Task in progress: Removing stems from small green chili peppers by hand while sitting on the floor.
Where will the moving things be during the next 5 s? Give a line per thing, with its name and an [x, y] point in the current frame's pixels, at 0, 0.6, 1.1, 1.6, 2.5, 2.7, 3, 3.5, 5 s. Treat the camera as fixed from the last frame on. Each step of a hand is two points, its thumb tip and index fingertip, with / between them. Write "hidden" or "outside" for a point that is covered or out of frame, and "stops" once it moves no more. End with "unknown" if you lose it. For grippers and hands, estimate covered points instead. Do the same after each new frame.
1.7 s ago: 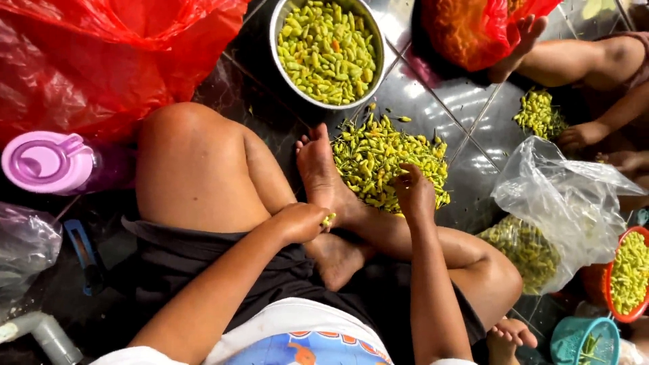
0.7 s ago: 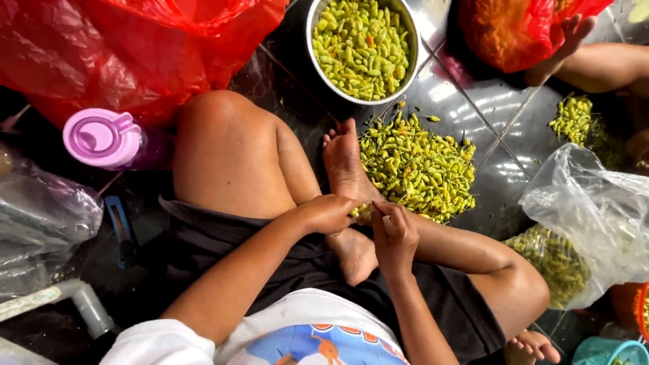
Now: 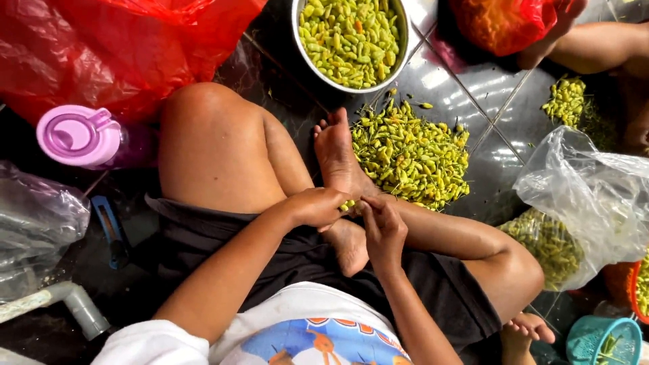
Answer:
left hand: [344, 214]/[335, 223] [346, 215]/[347, 221] [352, 213]/[351, 215] [349, 221]/[347, 229] [343, 214]/[342, 218] [343, 213]/[341, 217] [346, 211]/[345, 215] [336, 220]/[342, 222] [328, 228]/[336, 235]
right hand: [360, 204]/[363, 199] [368, 205]/[365, 205] [369, 205]/[373, 200] [367, 217]/[371, 208] [388, 162]/[395, 159] [413, 160]/[418, 157] [402, 194]/[403, 187] [359, 213]/[362, 207] [390, 172]/[391, 163]

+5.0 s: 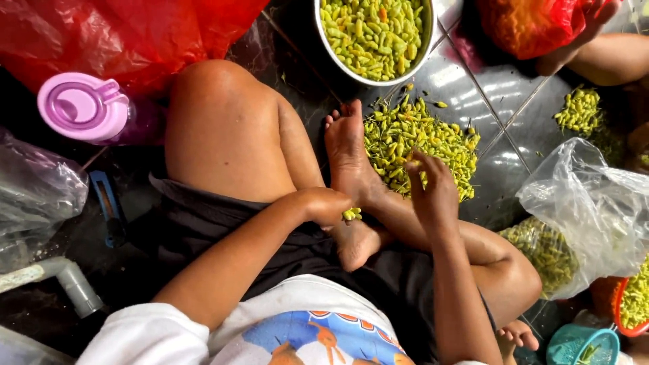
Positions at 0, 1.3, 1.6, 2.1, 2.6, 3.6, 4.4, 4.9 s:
small green chili pepper: hidden [410, 196] [420, 194] [399, 186] [394, 112] hidden hidden hidden
handful of small green chilies: hidden hidden hidden hidden hidden hidden [368, 188] [370, 166]
left hand: [333, 222]/[340, 229] [404, 69]/outside [412, 162]/[412, 144] [405, 191]/[391, 193] [399, 125]/[406, 132] [378, 174]/[388, 176] [371, 191]/[361, 198] [369, 174]/[360, 184]
right hand: [403, 171]/[405, 161] [420, 207]/[416, 204] [429, 206]/[425, 203] [415, 199]/[412, 199] [447, 148]/[446, 142] [387, 165]/[388, 163] [416, 124]/[413, 120] [412, 114]/[414, 109]

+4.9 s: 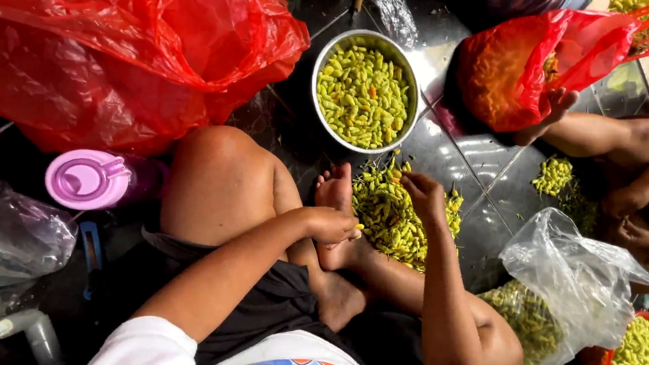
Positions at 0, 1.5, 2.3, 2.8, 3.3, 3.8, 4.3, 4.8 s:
left hand: [357, 236]/[348, 245] [360, 218]/[359, 211] [373, 240]/[372, 235] [360, 241]/[353, 246] [359, 236]/[355, 240] [358, 240]/[356, 239] [358, 241]/[353, 244] [359, 234]/[361, 228]
right hand: [400, 180]/[401, 174] [398, 159]/[398, 149] [377, 227]/[379, 224] [363, 224]/[362, 227] [403, 193]/[403, 188] [409, 206]/[413, 204] [399, 231]/[400, 227] [373, 224]/[375, 221]

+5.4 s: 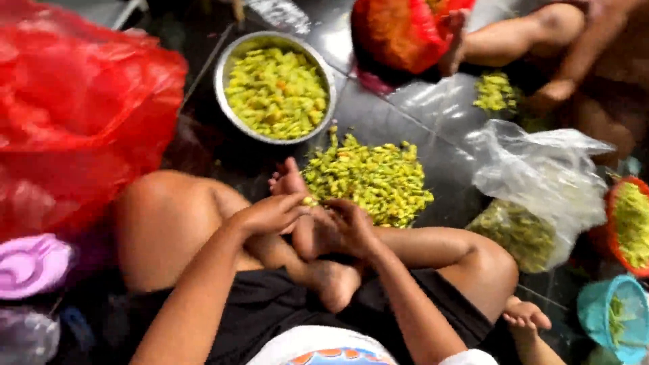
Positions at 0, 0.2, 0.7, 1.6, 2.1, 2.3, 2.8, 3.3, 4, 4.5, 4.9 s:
handful of small green chilies: [309, 202] [302, 204] [297, 203] [300, 187] [296, 177] [300, 179] hidden hidden hidden hidden hidden
left hand: [307, 212]/[310, 206] [303, 215]/[306, 214] [298, 213]/[298, 205] [302, 195]/[304, 198] [300, 186]/[303, 191] [304, 187]/[305, 196] [308, 193]/[315, 174] [321, 204]/[321, 176] [284, 185]/[294, 169] [284, 178]/[288, 165] [276, 175]/[288, 169]
right hand: [330, 208]/[326, 200] [351, 174]/[347, 166] [344, 162]/[341, 161] [312, 196]/[315, 194] [309, 185]/[309, 189] [313, 187]/[313, 193] [319, 167]/[301, 166] [319, 180]/[310, 181] [290, 173]/[284, 170] [263, 147]/[250, 126] [216, 166]/[209, 156]

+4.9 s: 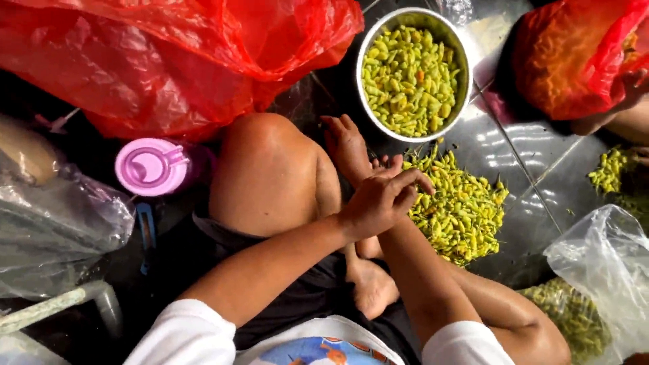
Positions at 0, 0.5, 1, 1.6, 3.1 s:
left hand: [414, 185]/[432, 185] [412, 180]/[430, 182] [409, 192]/[425, 194] [403, 217]/[421, 212] [390, 219]/[396, 212]
right hand: [322, 132]/[320, 120] [359, 154]/[356, 148] [435, 173]/[435, 169] [433, 220]/[436, 214] [424, 228]/[421, 230]

